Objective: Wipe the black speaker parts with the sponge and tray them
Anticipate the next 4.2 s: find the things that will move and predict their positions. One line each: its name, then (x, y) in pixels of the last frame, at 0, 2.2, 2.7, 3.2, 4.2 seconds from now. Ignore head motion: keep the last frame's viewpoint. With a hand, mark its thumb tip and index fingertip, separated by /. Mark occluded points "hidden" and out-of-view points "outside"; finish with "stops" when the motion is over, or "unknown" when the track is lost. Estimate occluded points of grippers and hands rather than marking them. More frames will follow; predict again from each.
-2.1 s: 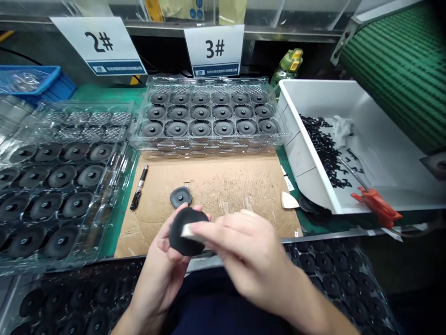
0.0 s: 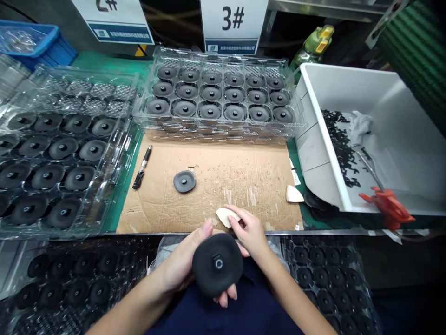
white wedge sponge: (226, 217) (231, 204) stops
black speaker part: hidden outside outside outside (213, 218)
right hand: (232, 217)/(224, 207) (356, 219)/(368, 215) unknown

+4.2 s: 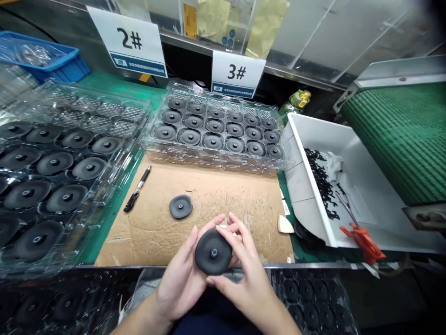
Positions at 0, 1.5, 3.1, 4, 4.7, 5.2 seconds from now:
white wedge sponge: (222, 227) (228, 230) (219, 221) (197, 250) (188, 267) (210, 246)
black speaker part: (213, 252) (200, 241) hidden (205, 254) (193, 250) (196, 268)
left hand: (197, 225)/(222, 218) (194, 244)/(199, 220) unknown
right hand: (209, 281)/(219, 229) (230, 235)/(224, 222) (249, 248)/(230, 236) (244, 259)/(224, 250) (212, 293)/(193, 269) (240, 265)/(219, 248)

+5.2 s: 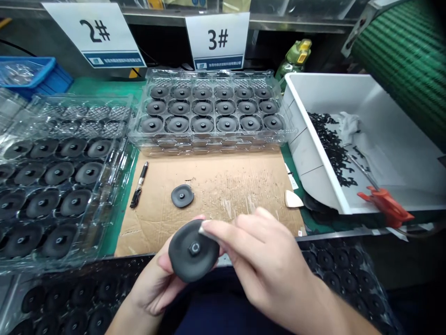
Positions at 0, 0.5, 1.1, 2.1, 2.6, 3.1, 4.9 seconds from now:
white wedge sponge: (206, 229) (235, 234) (199, 230) (181, 262) (207, 221) (167, 214) (184, 226)
black speaker part: (194, 250) (191, 254) (195, 248) (183, 236) (188, 243) (193, 250) (197, 262)
left hand: (179, 249)/(197, 216) (163, 268)/(199, 220) (179, 251)/(198, 218) (179, 249)/(187, 209) unknown
right hand: (230, 243)/(206, 230) (239, 233)/(231, 219) (219, 242)/(194, 229) (192, 272)/(168, 254) (224, 238)/(204, 218) (200, 228)/(170, 222) (214, 239)/(186, 232)

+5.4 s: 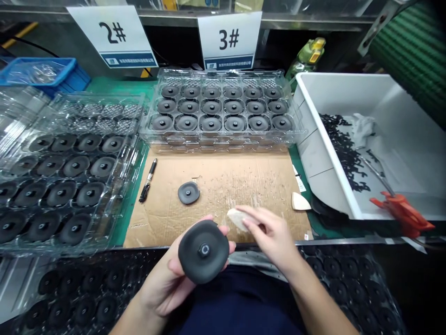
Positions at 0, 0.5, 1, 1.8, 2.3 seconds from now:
white wedge sponge: (238, 219) (198, 226) (237, 215) (222, 225) (161, 237)
black speaker part: (203, 251) (206, 236) (203, 228) (203, 238) (192, 254)
left hand: (190, 262)/(212, 220) (191, 239)/(202, 209) (188, 229)/(205, 207) (190, 248)/(205, 210) (180, 254)/(205, 220)
right hand: (245, 226)/(234, 214) (231, 230)/(210, 220) (240, 218)/(232, 206) (231, 239)/(210, 224) (202, 235)/(177, 227)

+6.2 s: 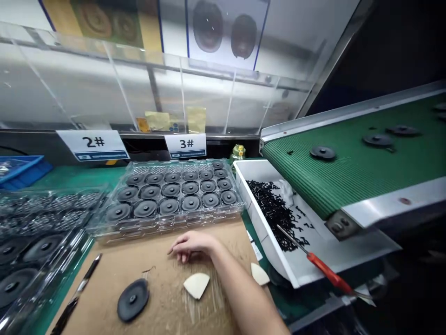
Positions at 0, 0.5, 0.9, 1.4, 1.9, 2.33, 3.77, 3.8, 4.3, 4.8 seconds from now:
white wedge sponge: (197, 285) (197, 285) (197, 285) (197, 285) (197, 285) (192, 292) outside outside (191, 311) (172, 327)
black speaker part: (323, 153) (323, 153) (311, 130) outside outside outside outside outside outside outside
right hand: (171, 253)/(169, 258) (256, 165)/(256, 156) (296, 146)/(309, 116) outside/(180, 313) outside (193, 296)/(190, 283) outside outside (190, 329)/(187, 301) (177, 334)/(168, 323)

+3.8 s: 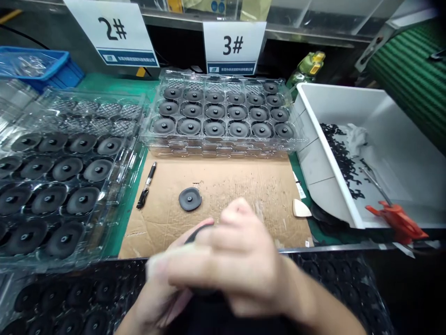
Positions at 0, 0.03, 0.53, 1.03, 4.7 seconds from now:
white wedge sponge: (157, 268) (176, 233) (236, 217) (227, 223) (231, 208)
black speaker part: (199, 238) (204, 262) (205, 237) (204, 231) (178, 236)
left hand: (198, 247)/(208, 221) (197, 252)/(209, 220) (179, 238)/(200, 209) (187, 235)/(202, 210) (142, 252)/(171, 209)
right hand: (202, 270)/(166, 266) (216, 242)/(191, 232) (238, 227)/(234, 210) (234, 228)/(226, 220) (231, 212)/(224, 199)

